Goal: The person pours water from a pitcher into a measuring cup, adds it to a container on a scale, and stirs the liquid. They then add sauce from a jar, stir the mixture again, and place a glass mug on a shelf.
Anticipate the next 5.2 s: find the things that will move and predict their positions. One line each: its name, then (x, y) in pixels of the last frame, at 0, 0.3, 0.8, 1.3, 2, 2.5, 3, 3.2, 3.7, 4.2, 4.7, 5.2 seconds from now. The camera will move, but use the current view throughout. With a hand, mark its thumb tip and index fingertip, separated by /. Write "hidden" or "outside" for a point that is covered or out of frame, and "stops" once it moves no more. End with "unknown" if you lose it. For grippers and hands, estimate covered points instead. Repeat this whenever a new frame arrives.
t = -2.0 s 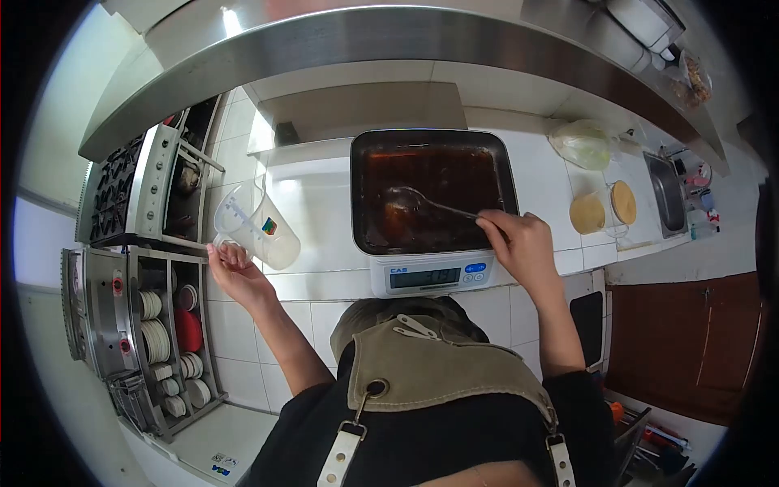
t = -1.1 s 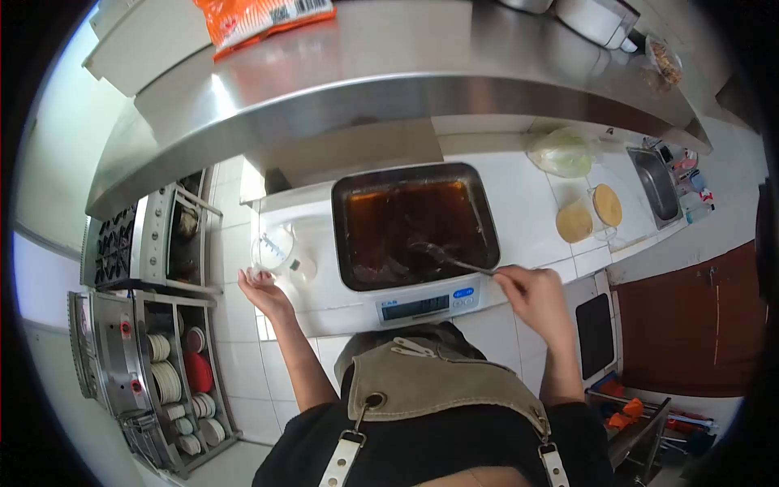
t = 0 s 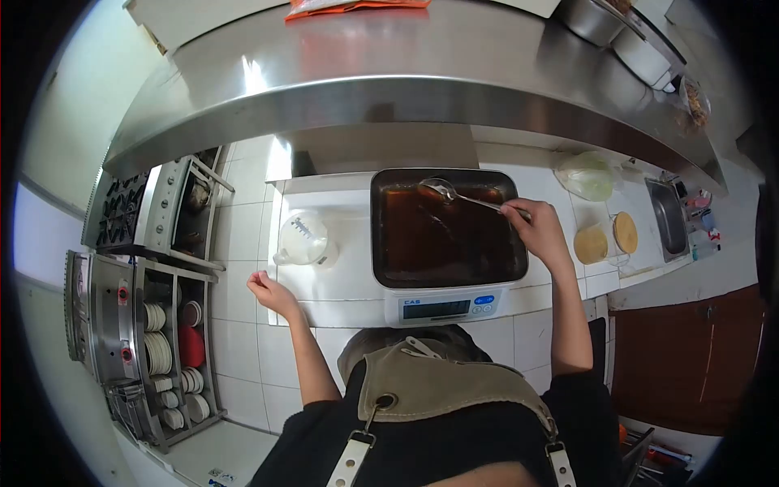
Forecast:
long metal spoon: (467, 198) (436, 206) (445, 251) (460, 256) (522, 245) (485, 231) (492, 229) (493, 260) (501, 233) (474, 219) (440, 244) (516, 234)
right hand: (508, 208)/(509, 207) (479, 205)/(477, 206) (487, 245)/(482, 243) (513, 250)/(508, 260) (567, 260)/(569, 259) (522, 256)/(524, 256) (530, 249)/(528, 249) (537, 273)/(532, 274) (542, 248)/(538, 251) (515, 228)/(512, 233) (481, 254)/(482, 257) (551, 257)/(543, 252)

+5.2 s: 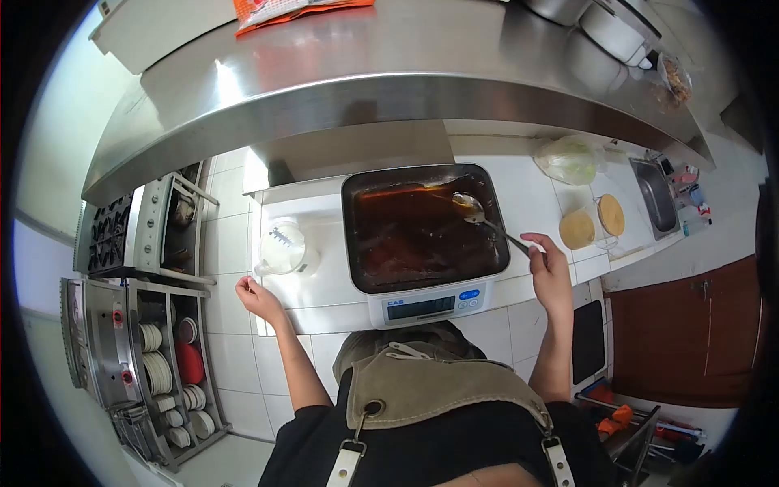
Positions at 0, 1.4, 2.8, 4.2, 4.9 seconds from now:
right hand: (532, 247)/(524, 243) outside unknown

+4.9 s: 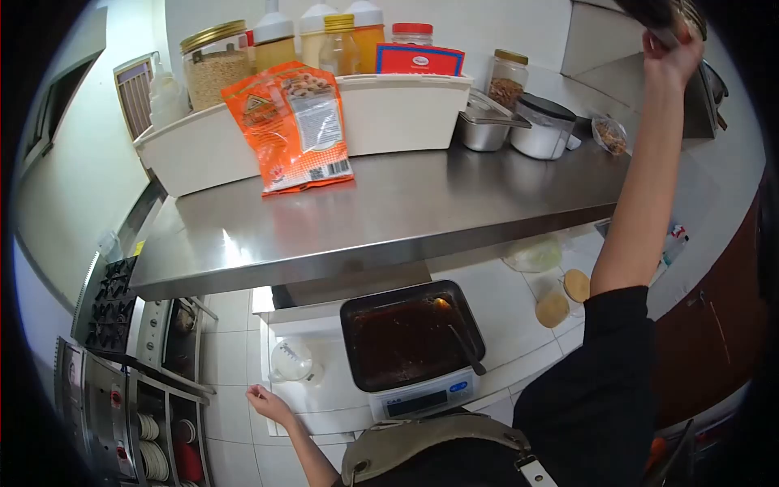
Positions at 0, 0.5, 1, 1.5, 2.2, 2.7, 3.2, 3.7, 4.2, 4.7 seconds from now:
long metal spoon: (460, 338) (460, 338) (460, 338) (460, 338) (460, 338) (460, 338) (470, 333) (474, 327) (469, 315) (444, 324)
bulgogi sauce jar: (651, 16) (669, 220) (499, 348) (416, 371) (407, 364) (364, 354) (357, 357) (368, 354) (387, 348) (401, 342)
red jar lid: (632, 137) (700, 223) (530, 329) (450, 348) (519, 197) (513, 194) stops
left hand: (258, 389)/(258, 388) (255, 389)/(254, 388) (405, 379)/(379, 351) (426, 388)/(407, 345) (409, 408)/(411, 356) (377, 388)/(361, 346) (374, 387)/(356, 350) (378, 385)/(362, 345) (380, 381)/(372, 335) (388, 373)/(385, 328)
right hand: (688, 28)/(672, 17) (705, 226)/(698, 203) (515, 342)/(521, 295) (435, 362)/(440, 316) (504, 221)/(537, 190) (475, 345)/(496, 340) (497, 351)/(498, 359) (518, 331)/(515, 326) (547, 295)/(529, 298) (462, 298)/(452, 315)

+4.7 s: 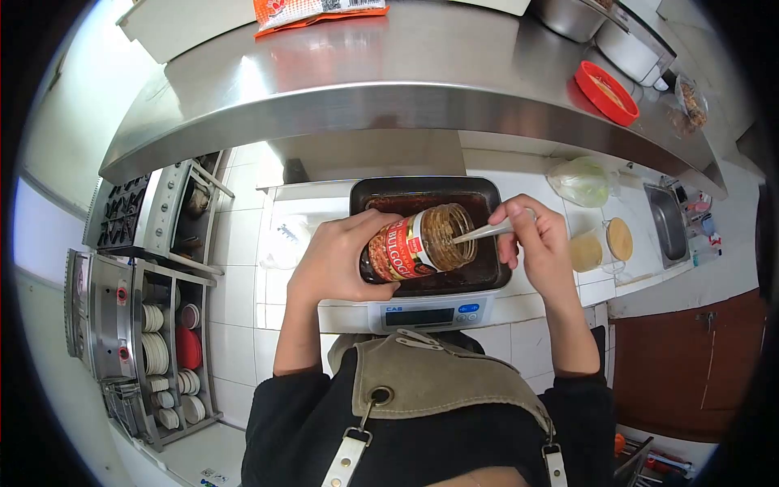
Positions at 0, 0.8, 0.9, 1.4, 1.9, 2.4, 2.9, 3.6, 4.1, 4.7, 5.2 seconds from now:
long metal spoon: (477, 234) (499, 222) (491, 227) (510, 222) (467, 232) (506, 234) (502, 243) (526, 284) stops
bulgogi sauce jar: (416, 245) (357, 231) (356, 229) (379, 234) (395, 241) (363, 237) (348, 233) (351, 260) (406, 278) (437, 317) (506, 332)
red jar lid: (606, 93) (606, 93) (606, 93) (606, 93) (606, 93) (606, 93) (606, 93) (606, 93) (610, 92) (506, 319) (585, 280)
left hand: (392, 282)/(399, 222) (341, 269)/(342, 216) (339, 269)/(338, 215) (357, 272)/(362, 216) (370, 278)/(378, 221) (345, 274)/(347, 221) (357, 280)/(345, 226) (367, 306)/(354, 248) (405, 326)/(399, 261) (438, 356)/(450, 285) (486, 366)/(496, 269)
right hand: (510, 206)/(491, 225) (575, 210)/(554, 221) (558, 221)/(539, 230) (610, 266)/(584, 253) (521, 207)/(499, 223) (589, 236)/(565, 243) (530, 280)/(524, 276) (526, 286)/(548, 265) (606, 115)/(633, 53) (547, 345)/(503, 325) (607, 371)/(632, 244)

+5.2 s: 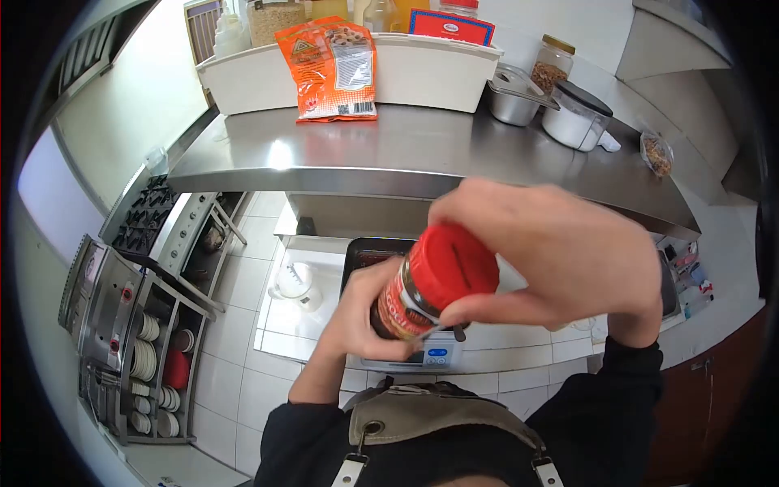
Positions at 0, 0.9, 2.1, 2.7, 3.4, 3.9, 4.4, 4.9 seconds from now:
long metal spoon: (459, 334) (459, 334) (459, 334) (459, 334) (439, 315) (428, 314) (424, 318) (422, 318)
bulgogi sauce jar: (411, 300) outside hidden hidden hidden hidden hidden hidden
glass pitcher with wooden lid: (570, 300) (570, 300) (570, 300) (572, 308) (502, 311) (497, 306) (494, 302) (491, 303)
left hand: (414, 344)/(423, 280) (464, 42)/(457, 14) (549, 391)/(572, 365) (496, 367)/(505, 354) (449, 337)/(455, 348) (441, 336)/(446, 348) (437, 335)/(441, 348) unknown
right hand: (463, 311)/(454, 230) outside (631, 268)/(641, 239) (589, 318)/(581, 336) (538, 291)/(551, 316) (530, 283)/(550, 302) (524, 276)/(545, 294) (519, 274)/(542, 292)

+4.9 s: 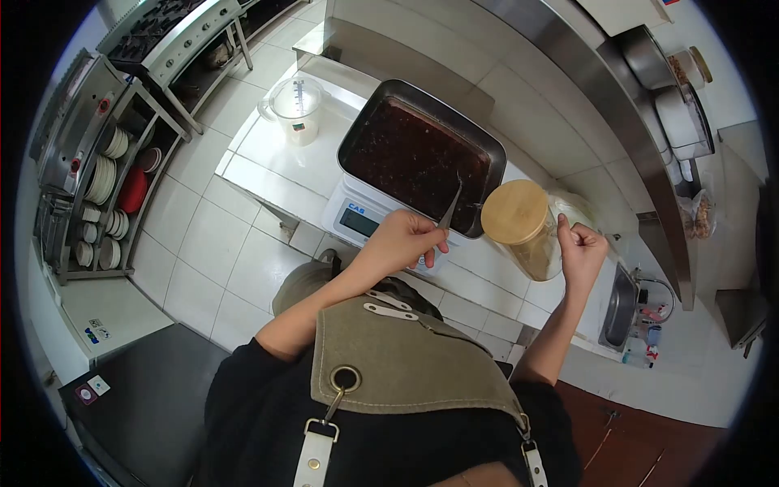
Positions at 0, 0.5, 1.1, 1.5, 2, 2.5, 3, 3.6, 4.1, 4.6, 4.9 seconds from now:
long metal spoon: (455, 203) (453, 202) (453, 207) (456, 214) (462, 225) (471, 228) (492, 194) (488, 212) (455, 156) (506, 203) (463, 200)
glass pitcher with wooden lid: (521, 228) (522, 225) (521, 227) (517, 230) (534, 236) stops
right hand: (562, 216)/(575, 249) (564, 214)/(575, 248) (562, 225)/(566, 256) (551, 247)/(539, 258) (558, 262)/(542, 279) (541, 266)/(533, 270) (510, 238)/(505, 248) (521, 234)/(523, 239) (487, 182)/(490, 187) (538, 227)/(541, 233) (498, 227)/(499, 230)

